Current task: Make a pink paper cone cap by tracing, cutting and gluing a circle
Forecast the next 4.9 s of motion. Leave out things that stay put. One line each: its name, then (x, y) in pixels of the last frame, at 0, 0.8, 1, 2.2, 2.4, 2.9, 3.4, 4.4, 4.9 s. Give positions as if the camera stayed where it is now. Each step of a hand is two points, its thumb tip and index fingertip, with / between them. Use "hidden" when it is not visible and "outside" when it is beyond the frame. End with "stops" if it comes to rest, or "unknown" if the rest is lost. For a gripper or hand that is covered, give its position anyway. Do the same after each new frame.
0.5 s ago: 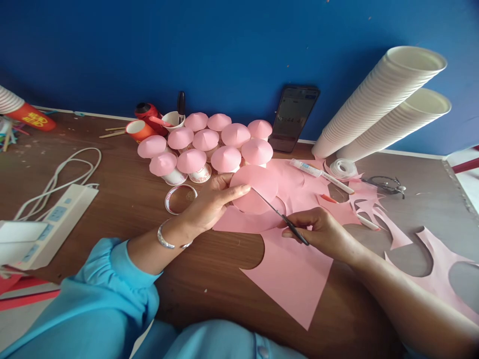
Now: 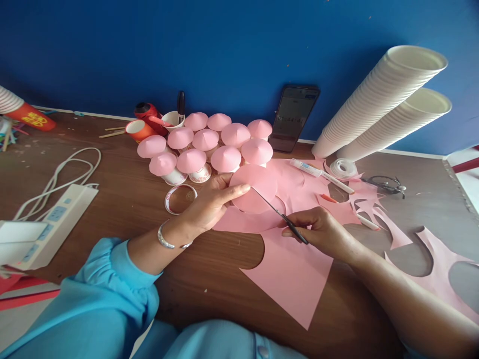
pink paper circle: (254, 186) (253, 186) (253, 187) (254, 187) (248, 180) (252, 184) (261, 191) (263, 211) (264, 220)
black-handled scissors: (285, 217) (285, 218) (285, 218) (284, 217) (285, 216) (272, 237) (280, 239) (282, 244) (282, 244)
left hand: (253, 185)/(249, 192) (253, 185)/(251, 190) (253, 186)/(251, 189) (254, 186)/(254, 189) (248, 178)/(248, 182) (252, 183)/(255, 177) (257, 191)/(261, 180) (261, 200)/(250, 205) (267, 211)/(255, 214)
right hand: (275, 231)/(291, 241) (276, 232)/(292, 241) (275, 232)/(289, 240) (276, 231)/(295, 240) (285, 224)/(298, 236) (297, 232)/(295, 239) (303, 236)/(292, 228) (271, 208)/(280, 213) (268, 210)/(275, 212)

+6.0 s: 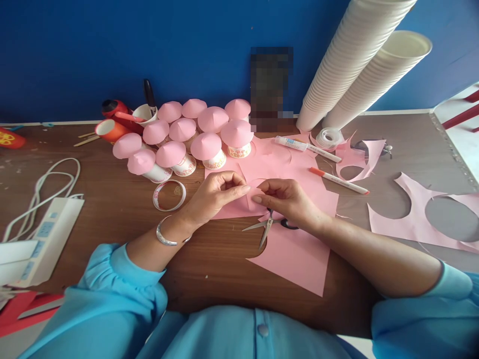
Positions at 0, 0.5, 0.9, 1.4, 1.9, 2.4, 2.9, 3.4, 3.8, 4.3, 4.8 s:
pink paper circle: (250, 197) (251, 197) (251, 197) (251, 197) (250, 198) (248, 194) (247, 189) (249, 186) (250, 184) (248, 187) (238, 179)
left hand: (253, 186)/(244, 195) (254, 189)/(244, 196) (254, 190)/(241, 198) (255, 190)/(241, 197) (252, 189)/(241, 197) (250, 191)/(252, 193) (236, 177)/(239, 185) (241, 183)/(238, 187) (247, 192)/(250, 185) (244, 188)/(252, 182) (237, 181)/(243, 173)
right hand: (249, 198)/(258, 202) (249, 198)/(262, 203) (249, 199)/(257, 200) (249, 199)/(260, 203) (255, 186)/(266, 206) (260, 184)/(264, 196) (263, 181)/(266, 193) (271, 173)/(264, 192) (264, 181)/(267, 195) (255, 188)/(259, 199) (272, 204)/(265, 209)

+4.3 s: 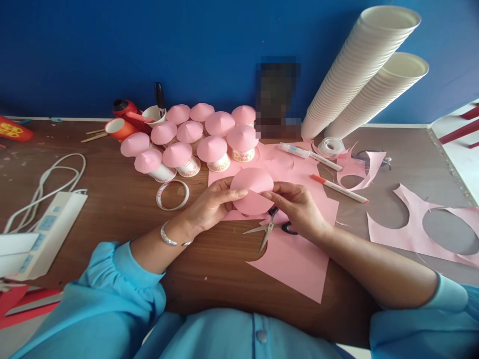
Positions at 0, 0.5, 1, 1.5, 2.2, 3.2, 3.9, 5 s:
pink paper circle: (252, 190) (243, 182) (241, 177) (231, 170) (233, 172) (249, 191) stops
black-handled scissors: (271, 226) (271, 226) (268, 223) (273, 214) (285, 213) (286, 221) stops
left hand: (248, 191)/(256, 186) (242, 184)/(248, 177) (238, 180)/(244, 173) (224, 171)/(227, 169) (226, 172)/(230, 174) (246, 189)/(255, 185) stops
right hand: (260, 191)/(262, 202) (274, 208)/(267, 213) (278, 208)/(280, 219) (294, 201)/(281, 208) (303, 216)/(288, 208) (283, 223)/(270, 217) (285, 224)/(269, 218) (284, 226)/(268, 217)

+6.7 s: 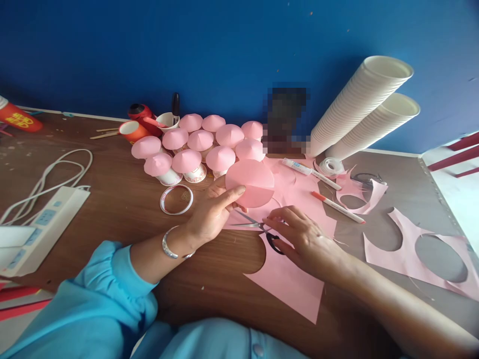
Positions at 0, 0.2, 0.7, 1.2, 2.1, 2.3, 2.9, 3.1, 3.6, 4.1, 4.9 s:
pink paper circle: (250, 183) (251, 184) (258, 208) (259, 221) (261, 226) (264, 218) (261, 214) (264, 209) (260, 214) (259, 218) (261, 227)
black-handled scissors: (261, 225) (258, 226) (270, 235) stops
left hand: (246, 187)/(247, 187) (247, 189)/(249, 190) (262, 202)/(257, 200) (265, 211)/(249, 217) (268, 217)/(253, 223) (272, 226)/(260, 220) (263, 208)/(263, 211) (259, 203)/(263, 207) (262, 205)/(256, 208) (261, 208)/(248, 213) (267, 216)/(255, 225)
right hand: (275, 235)/(265, 228) (272, 234)/(262, 229) (266, 216)/(276, 222) (268, 209)/(276, 217) (267, 214)/(269, 219) (270, 210)/(273, 215) (276, 209)/(277, 214) (281, 204)/(281, 211) (272, 211)/(274, 217) (271, 210)/(278, 217) (266, 217)/(268, 210)

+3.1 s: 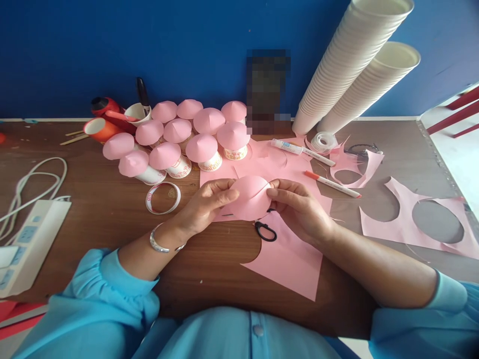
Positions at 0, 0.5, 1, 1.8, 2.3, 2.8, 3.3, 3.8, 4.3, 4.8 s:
pink paper circle: (249, 197) (246, 203) (245, 208) (250, 217) (246, 217) (246, 204) (245, 201) stops
left hand: (243, 192)/(250, 195) (246, 193)/(242, 198) (247, 197)/(235, 203) (254, 204)/(244, 215) (256, 205)/(241, 213) (248, 197)/(246, 202) (248, 206)/(257, 196) (246, 199)/(257, 195) (247, 203)/(254, 195) (242, 199)/(245, 197)
right hand: (266, 190)/(269, 197) (258, 199)/(262, 204) (255, 198)/(267, 204) (252, 206)/(256, 198) (252, 203)/(258, 213) (259, 199)/(262, 207) (260, 197)/(262, 204) (259, 200)/(260, 207) (258, 200)/(260, 209) (256, 202)/(260, 211)

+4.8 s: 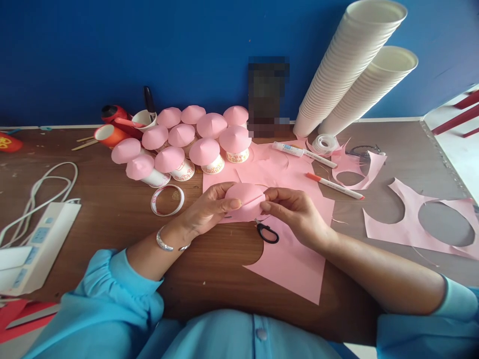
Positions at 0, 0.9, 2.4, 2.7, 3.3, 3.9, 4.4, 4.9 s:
pink paper circle: (245, 201) (240, 204) (227, 223) (228, 215) (228, 209) stops
white glue pen: (288, 150) (288, 150) (288, 150) (288, 150) (288, 149) (264, 177) (248, 200) (258, 188)
left hand: (243, 201)/(247, 199) (247, 209)/(244, 205) (235, 224)/(233, 218) (228, 205)/(223, 208) (225, 202)/(223, 197) (228, 204)/(227, 193) (231, 209)/(232, 200) (220, 214)/(226, 210)
right hand: (257, 204)/(262, 213) (257, 206)/(256, 210) (231, 229)/(246, 228) (232, 225)/(251, 232) (293, 163)/(290, 162) (262, 181)/(259, 178) (247, 199)/(245, 197) (245, 190)/(249, 189)

